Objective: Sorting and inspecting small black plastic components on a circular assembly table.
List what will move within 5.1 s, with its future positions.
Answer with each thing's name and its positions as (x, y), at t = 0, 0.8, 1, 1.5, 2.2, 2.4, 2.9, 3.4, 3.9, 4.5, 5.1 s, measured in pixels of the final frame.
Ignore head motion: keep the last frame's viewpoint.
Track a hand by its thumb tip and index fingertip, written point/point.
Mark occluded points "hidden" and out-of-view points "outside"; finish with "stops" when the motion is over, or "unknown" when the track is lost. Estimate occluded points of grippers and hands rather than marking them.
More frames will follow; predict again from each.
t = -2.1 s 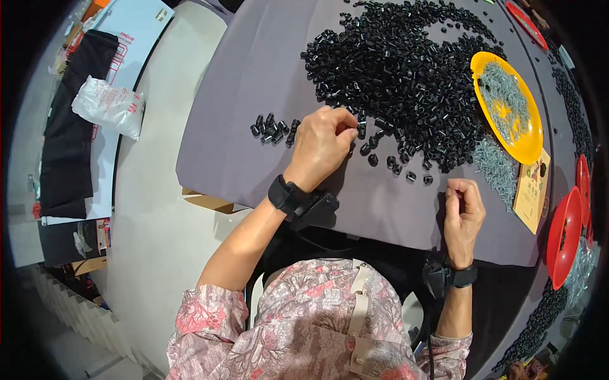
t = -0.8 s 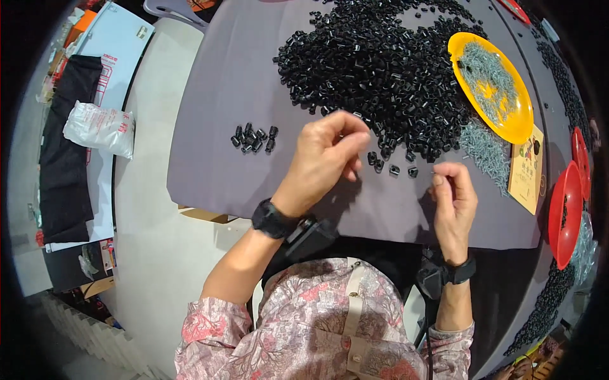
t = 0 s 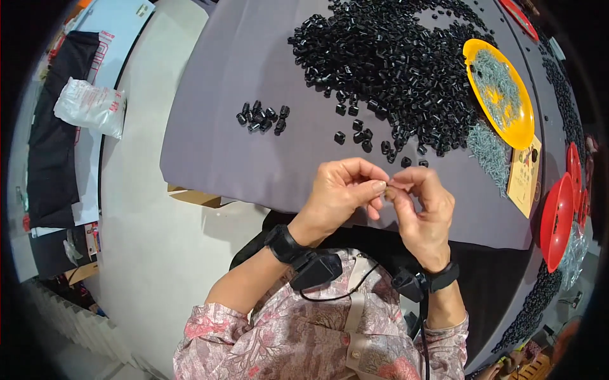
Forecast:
small black plastic wheel: (386, 185) (328, 162) (339, 161) (375, 169) hidden hidden hidden hidden hidden hidden hidden
small black plastic wheel: hidden hidden (362, 138) (374, 165) hidden hidden hidden hidden hidden hidden hidden
left hand: (381, 180)/(385, 177) (320, 161)/(332, 155) (331, 159)/(341, 154) (367, 165)/(374, 159) (369, 172)/(372, 166) (364, 172)/(366, 167) (356, 173)/(357, 164) (351, 168)/(354, 158) (358, 169)/(362, 161) (356, 170)/(359, 163) (356, 172)/(361, 168)
right hand: (399, 189)/(401, 178) (347, 145)/(348, 141) (365, 146)/(361, 137) (388, 172)/(384, 161) (389, 182)/(389, 177) (389, 183)/(387, 179) (382, 188)/(384, 180) (359, 182)/(365, 164) (360, 181)/(364, 166) (361, 180)/(361, 173) (368, 180)/(362, 170)

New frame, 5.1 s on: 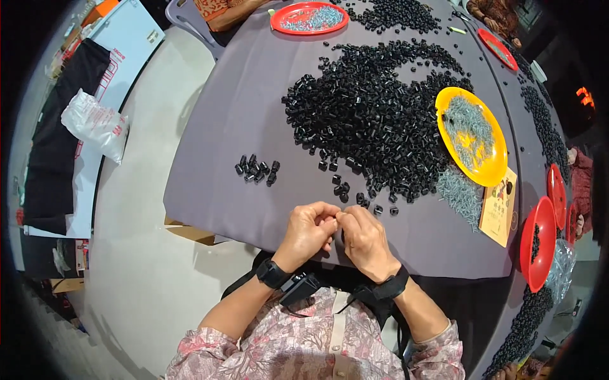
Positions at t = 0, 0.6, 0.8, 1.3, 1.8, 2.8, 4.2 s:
left hand: (335, 219)/(340, 215) (296, 193)/(294, 192) (276, 175)/(274, 172) (311, 167)/(311, 163) (320, 159)/(323, 150) (332, 154)/(333, 150) (316, 204)/(319, 201)
right hand: (346, 226)/(340, 217) (425, 213)/(423, 205) (448, 206)/(445, 196) (448, 210)/(447, 204) (427, 225)/(427, 221) (429, 222)/(427, 218) (336, 203)/(335, 191)

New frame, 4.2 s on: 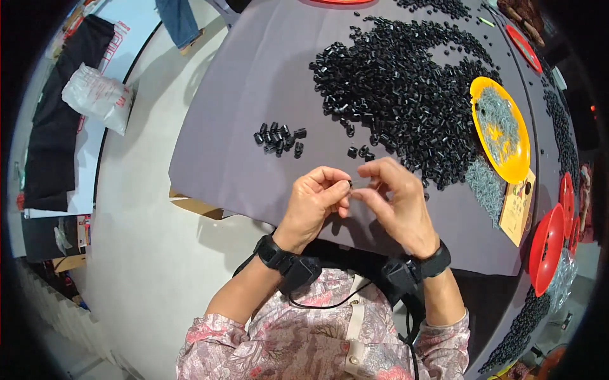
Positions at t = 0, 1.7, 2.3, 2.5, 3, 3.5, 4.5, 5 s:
small black plastic wheel: (349, 184) (377, 197) hidden hidden hidden hidden hidden hidden
left hand: (346, 183)/(349, 180) (372, 189)/(376, 183) (382, 198)/(381, 199) (375, 201)/(374, 203) (381, 204)/(381, 201) (305, 148)/(305, 145) (348, 128)/(349, 121) (345, 136)/(349, 132)
right hand: (369, 184)/(369, 171) (385, 194)/(381, 186) (386, 209)/(386, 193) (383, 208)/(383, 191) (393, 210)/(395, 193) (476, 188)/(479, 188) (483, 195)/(482, 191) (480, 198)/(480, 187)

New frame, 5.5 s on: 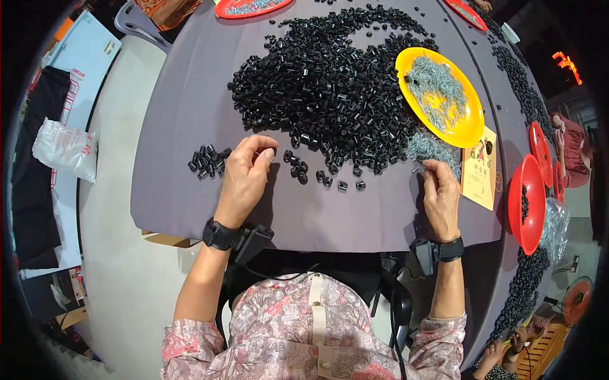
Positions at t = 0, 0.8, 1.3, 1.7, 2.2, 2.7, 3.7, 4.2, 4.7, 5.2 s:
left hand: (268, 151)/(274, 148) (393, 189)/(397, 186) (394, 189)/(394, 188) (390, 188)/(387, 184) (391, 189)/(390, 183) (393, 188)/(389, 186) (388, 194)/(391, 188) (389, 192)/(388, 190) (385, 197)/(387, 194) (389, 191)/(388, 192)
right hand: (431, 172)/(428, 164) (408, 183)/(407, 171) (404, 187)/(403, 176) (403, 187)/(402, 174) (404, 185)/(394, 177) (400, 191)/(397, 180) (400, 190)/(401, 180) (396, 191)/(394, 185) (396, 195)/(396, 188) (393, 201)/(391, 189)

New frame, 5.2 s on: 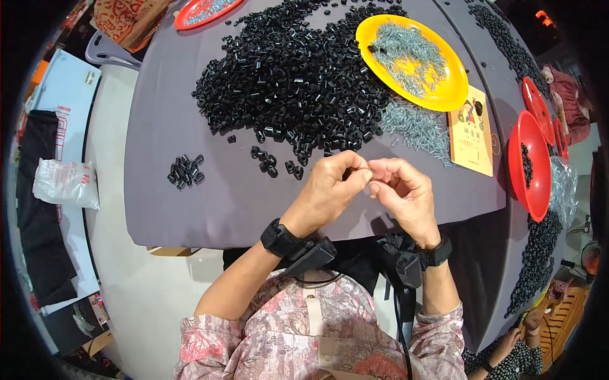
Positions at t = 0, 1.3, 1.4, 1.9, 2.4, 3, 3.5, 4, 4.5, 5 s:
small silver metal pin: hidden hidden (359, 168) (362, 173) (341, 179) (343, 179) (341, 179) (293, 192) (278, 190) (265, 189)
left hand: (367, 171)/(367, 172) (359, 167)/(361, 171) (355, 166)/(356, 171) (318, 167)/(332, 163) (286, 161)/(305, 174) (256, 150)/(242, 145) (236, 145)/(236, 143) (279, 190)/(287, 186) (279, 196)/(289, 183) (277, 198)/(284, 188)
right hand: (373, 180)/(369, 168) (381, 163)/(378, 151) (363, 171)/(359, 168) (366, 169)/(364, 169) (344, 178)/(342, 176) (347, 179)/(347, 181) (346, 180)/(345, 181) (297, 192)/(295, 189) (296, 197)/(294, 195) (297, 200)/(290, 198)

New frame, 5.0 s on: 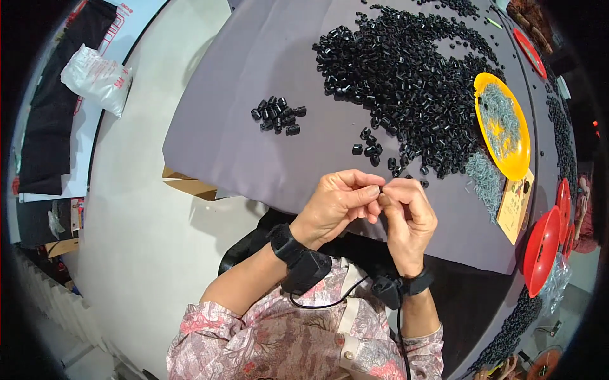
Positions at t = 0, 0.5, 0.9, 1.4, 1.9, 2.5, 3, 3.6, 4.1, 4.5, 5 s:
small black plastic wheel: (381, 189) (343, 164) (350, 164) (368, 172) (373, 180) hidden hidden hidden hidden hidden hidden
small black plastic wheel: hidden hidden hidden (383, 163) (380, 172) (383, 185) hidden hidden hidden hidden hidden
small silver metal pin: (363, 172) (349, 165) hidden hidden hidden hidden hidden hidden hidden hidden hidden
left hand: (371, 186)/(382, 180) (335, 162)/(341, 157) (341, 166)/(345, 158) (362, 170)/(365, 165) (372, 174)/(376, 167) (371, 187)/(373, 184) (374, 189)/(389, 159) (381, 188)/(376, 190) (381, 187)/(380, 183) (330, 151)/(330, 150) (352, 116)/(362, 108)
right hand: (388, 196)/(387, 193) (369, 153)/(358, 139) (368, 147)/(365, 139) (385, 163)/(382, 156) (384, 175)/(383, 166) (388, 188)/(388, 181) (389, 191)/(387, 183) (386, 193)/(392, 176) (386, 197)/(390, 176) (469, 196)/(471, 192) (468, 193)/(469, 193)

